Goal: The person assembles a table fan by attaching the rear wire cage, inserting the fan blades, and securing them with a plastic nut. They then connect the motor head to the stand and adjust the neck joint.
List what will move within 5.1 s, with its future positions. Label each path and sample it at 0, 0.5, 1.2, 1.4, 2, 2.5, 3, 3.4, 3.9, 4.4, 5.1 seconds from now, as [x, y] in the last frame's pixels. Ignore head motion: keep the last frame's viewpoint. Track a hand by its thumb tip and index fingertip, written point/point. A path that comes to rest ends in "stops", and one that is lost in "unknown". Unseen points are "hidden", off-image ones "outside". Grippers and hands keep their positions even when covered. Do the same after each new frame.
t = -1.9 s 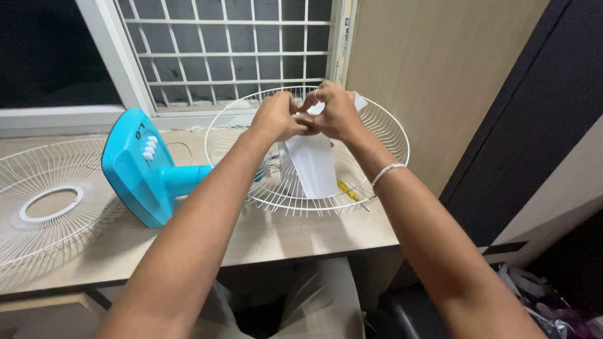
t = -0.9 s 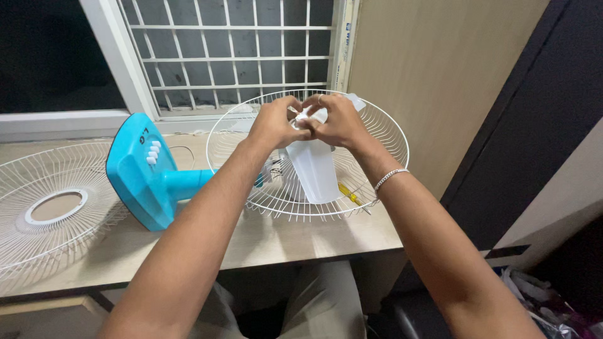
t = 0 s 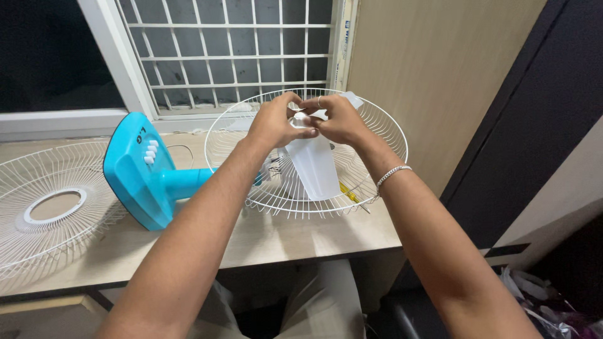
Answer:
blue fan stand: [155, 180] [155, 180] [155, 180] [155, 180] [155, 180] [159, 177] [164, 179] [162, 175] [162, 173] [148, 177] [143, 191]
fan motor head with rear wire cage: [303, 161] [303, 161] [303, 161] [303, 161] [303, 161] [303, 161] [303, 161] [303, 161] [305, 151] [306, 149] [296, 141]
white three-blade fan propeller: [307, 146] [308, 147] [309, 144] [308, 143] [305, 133] [307, 131] [296, 120] stops
white plastic blade nut: [300, 118] [302, 118] [297, 115] [296, 115] [302, 118] [302, 114] [307, 119] [292, 105] stops
left hand: [315, 137]/[299, 106] [314, 137]/[290, 124] [310, 133]/[291, 120] [309, 131]/[290, 123] [155, 139]/[148, 142] [264, 184]/[256, 165] [276, 173]/[268, 157] [273, 168]/[269, 158] [279, 170]/[264, 157] [258, 168]/[253, 161] [249, 207]/[245, 192]
right hand: [305, 119]/[301, 107] [299, 122]/[308, 114] [297, 118]/[304, 113] [302, 119]/[295, 111] [294, 122]/[298, 111] [297, 118]/[296, 112] [300, 119]/[292, 105] [366, 212]/[362, 209] [296, 179]/[322, 160] [284, 175]/[323, 152] [277, 167]/[310, 144]

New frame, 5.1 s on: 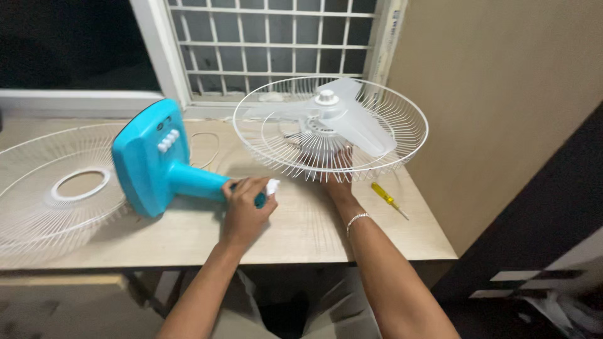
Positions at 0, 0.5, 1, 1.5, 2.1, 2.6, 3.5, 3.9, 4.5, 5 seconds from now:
blue fan stand: [171, 172] [190, 161] [190, 157] [188, 151] [187, 156] [191, 154] [192, 180] [179, 187] [144, 212] [138, 211]
yellow screwdriver: [387, 199] [387, 199] [375, 197] [332, 219] [213, 202] [231, 206] [296, 199] [299, 192] [300, 198] [308, 208]
fan motor head with rear wire cage: [326, 134] [317, 133] [311, 132] stops
left hand: [274, 198]/[271, 182] [274, 228]/[278, 207] [227, 240]/[203, 206] [201, 230]/[184, 226] [145, 239]/[144, 219] [168, 242]/[164, 227] [261, 246]/[239, 222] [236, 201]/[245, 203] [236, 208]/[237, 195] [233, 204]/[232, 196]
right hand: [304, 160]/[340, 138] [305, 159]/[334, 136] [364, 222]/[380, 202] [346, 227]/[343, 204] [203, 215]/[236, 173] [222, 212]/[245, 178] [284, 212]/[299, 190] [295, 204]/[300, 182] [300, 200]/[300, 184] [308, 210]/[310, 197]

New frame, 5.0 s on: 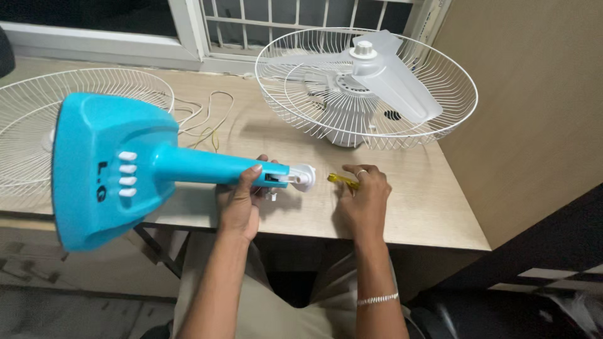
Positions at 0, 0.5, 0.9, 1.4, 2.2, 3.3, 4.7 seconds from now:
blue fan stand: [155, 166] [150, 167] [150, 169] [154, 171] [157, 167] [203, 162] [235, 174]
yellow screwdriver: [345, 182] [363, 190] stops
left hand: [258, 168]/[256, 159] [257, 170]/[252, 162] [259, 171]/[254, 161] [259, 166]/[262, 162] [262, 182]/[277, 145] [267, 77]/[205, 20] [204, 44]/[225, 30]
right hand: [339, 182]/[343, 169] [304, 185]/[312, 165] [305, 186]/[313, 168] [291, 187]/[306, 161] [297, 173]/[310, 153] [258, 79]/[270, 29] [265, 84]/[267, 68]

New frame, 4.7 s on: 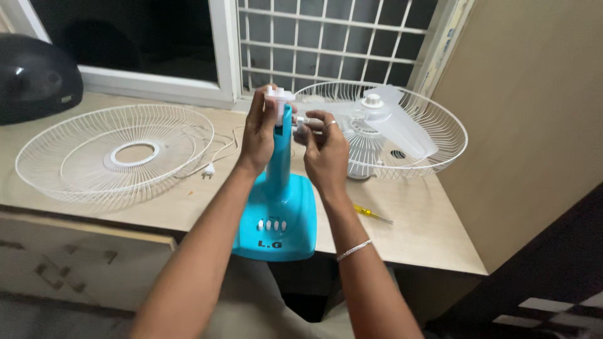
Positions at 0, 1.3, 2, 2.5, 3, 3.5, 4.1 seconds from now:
blue fan stand: [277, 193] [258, 310] [270, 316] [275, 323] [270, 328] [269, 326] [264, 336]
left hand: [269, 100]/[281, 90] [258, 197]/[271, 170] [277, 210]/[288, 204] [267, 211]/[286, 210] [250, 225]/[273, 215] [257, 224]/[276, 214] [267, 223]/[276, 223]
right hand: [304, 128]/[306, 116] [300, 230]/[304, 204] [298, 242]/[297, 221] [297, 243]/[298, 219] [287, 249]/[287, 229] [295, 241]/[288, 230] [298, 241]/[288, 241]

